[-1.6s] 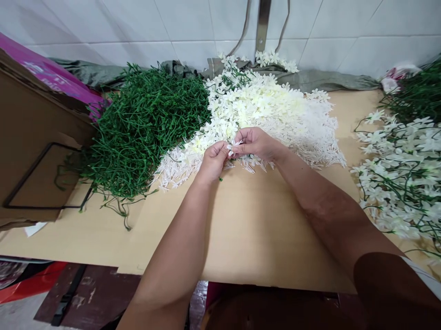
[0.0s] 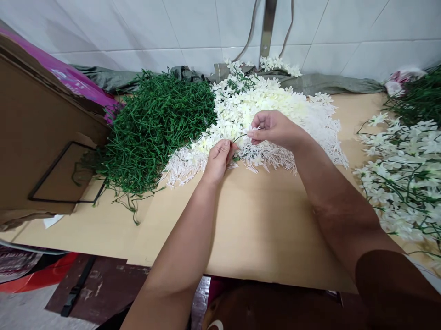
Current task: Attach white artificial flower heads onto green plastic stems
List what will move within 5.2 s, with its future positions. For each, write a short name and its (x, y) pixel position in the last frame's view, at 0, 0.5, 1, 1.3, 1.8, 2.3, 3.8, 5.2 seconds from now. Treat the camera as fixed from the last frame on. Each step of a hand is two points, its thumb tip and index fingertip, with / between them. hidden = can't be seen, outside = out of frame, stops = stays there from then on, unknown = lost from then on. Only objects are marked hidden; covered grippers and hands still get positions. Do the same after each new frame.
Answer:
branched green plastic stem: (238, 139) (252, 152) (258, 152) (252, 168) (255, 181) (255, 185) (247, 202) (247, 202)
white artificial flower head: (253, 134) (274, 141) (274, 142) (268, 161) (272, 177) hidden (258, 226) (258, 226)
white artificial flower head: hidden hidden hidden hidden hidden hidden (234, 137) (217, 140)
left hand: (232, 136)/(237, 148) (244, 143)/(244, 155) (244, 144)/(246, 154) (250, 152)/(245, 162) (257, 164)/(253, 174) (255, 168)/(254, 174) (237, 138)/(231, 135) (221, 134)/(217, 138)
right hand: (242, 140)/(253, 131) (268, 144)/(275, 139) (264, 145)/(275, 142) (274, 160)/(277, 159) (250, 137)/(257, 138) (217, 130)/(209, 127) (235, 136)/(236, 134) (240, 152)/(238, 155)

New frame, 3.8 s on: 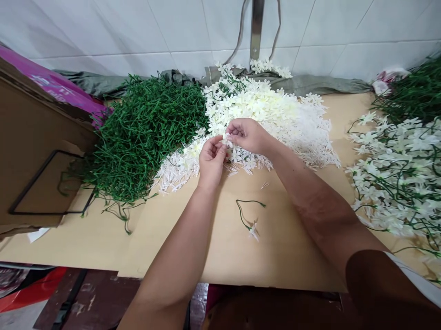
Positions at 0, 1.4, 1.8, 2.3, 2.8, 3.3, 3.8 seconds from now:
white artificial flower head: (226, 140) (209, 144) (214, 144) (218, 144) (217, 141) (215, 141) (219, 142)
left hand: (229, 141)/(222, 138) (213, 138)/(209, 141) (220, 139)/(215, 142) (220, 138)/(217, 141) (219, 138)/(214, 138) (218, 139)/(212, 136) (221, 139)/(215, 141)
right hand: (227, 139)/(228, 138) (233, 155)/(231, 158) (219, 139)/(220, 138) (218, 140)/(218, 141) (223, 140)/(219, 145) (218, 142)/(220, 143) (218, 137)/(223, 137)

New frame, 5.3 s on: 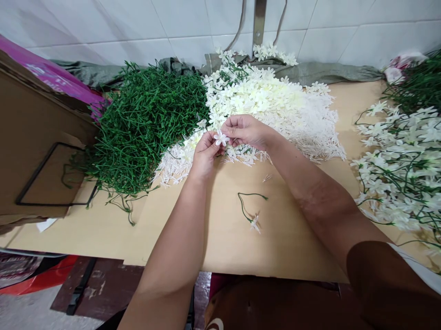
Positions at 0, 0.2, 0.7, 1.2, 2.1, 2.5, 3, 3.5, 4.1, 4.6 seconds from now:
branched green plastic stem: (243, 199) (243, 199) (243, 199) (243, 199) (243, 199) (243, 214) (226, 159) (214, 159) stops
white artificial flower head: (255, 222) (255, 222) (255, 222) (255, 222) (255, 222) (251, 223) (231, 153) (224, 167) (225, 171) (223, 171)
white artificial flower head: (221, 138) (223, 140) (215, 135) (216, 134) (231, 121) (252, 91) (235, 118) (226, 146) (225, 140) (225, 139)
left hand: (226, 138)/(219, 139) (227, 138)/(220, 140) (221, 135)/(212, 137) (220, 131)/(213, 137) (229, 138)/(223, 143) (268, 205)/(265, 205) (238, 147)/(230, 148) (215, 133)/(210, 139) (228, 137)/(219, 145) (226, 137)/(218, 145)
right hand: (214, 131)/(224, 134) (217, 133)/(227, 135) (213, 139)/(224, 140) (210, 141)/(223, 144) (221, 128)/(229, 121) (242, 97)/(251, 96) (226, 127)/(235, 122) (219, 156)/(225, 149) (217, 142)/(225, 137) (217, 141)/(226, 136)

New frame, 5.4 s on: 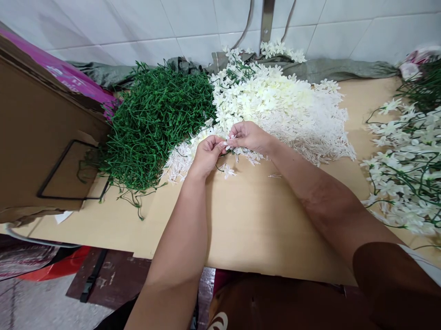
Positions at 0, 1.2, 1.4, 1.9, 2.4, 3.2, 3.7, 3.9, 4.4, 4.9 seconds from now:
branched green plastic stem: (222, 157) (230, 153) (230, 153) (228, 155) stops
left hand: (232, 140)/(224, 146) (238, 140)/(227, 148) (236, 136)/(226, 150) (234, 134)/(227, 149) (236, 132)/(227, 148) (235, 133)/(226, 147) (234, 135)/(226, 149) stops

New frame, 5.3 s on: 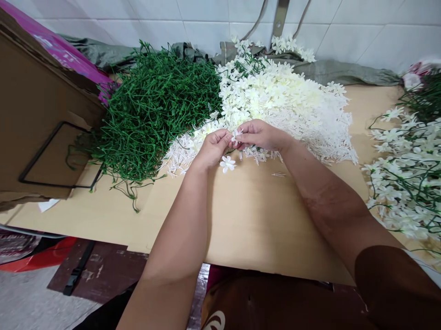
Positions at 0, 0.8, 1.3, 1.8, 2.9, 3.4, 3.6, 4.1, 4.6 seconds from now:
branched green plastic stem: (232, 151) (232, 154) (232, 153) (233, 154) (234, 152) (234, 149) (249, 103) hidden hidden
white artificial flower head: (227, 163) (231, 167) (228, 167) (234, 171) (233, 167) (233, 165) (232, 127) hidden hidden
white artificial flower head: (235, 136) (237, 142) (235, 140) (237, 143) (237, 139) (238, 134) (273, 103) hidden hidden
left hand: (242, 131)/(229, 145) (240, 136)/(230, 149) (239, 134)/(230, 148) (240, 137)/(236, 150) (242, 135)/(233, 148) (236, 122)/(232, 141) (224, 115)/(227, 138) (233, 123)/(232, 141) (236, 129)/(235, 143)
right hand: (229, 144)/(235, 144) (234, 148)/(236, 150) (232, 147)/(236, 149) (235, 147)/(237, 149) (233, 144)/(241, 148) (230, 137)/(240, 140) (272, 105)/(280, 110) (366, 111)/(361, 98) (314, 135)/(313, 119)

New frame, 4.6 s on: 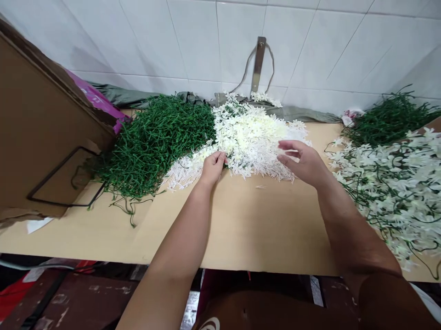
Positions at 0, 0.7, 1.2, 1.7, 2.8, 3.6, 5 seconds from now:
heap of thin white plastic stamens: (274, 158) (275, 157) (266, 154) (268, 151) (257, 157) (256, 164) (246, 161)
right hand: (277, 155)/(278, 145) (268, 150)/(285, 142) (262, 137)/(260, 126) (226, 156)/(222, 141) (284, 124)/(287, 124) (268, 150)/(273, 153) (254, 160)/(255, 168)

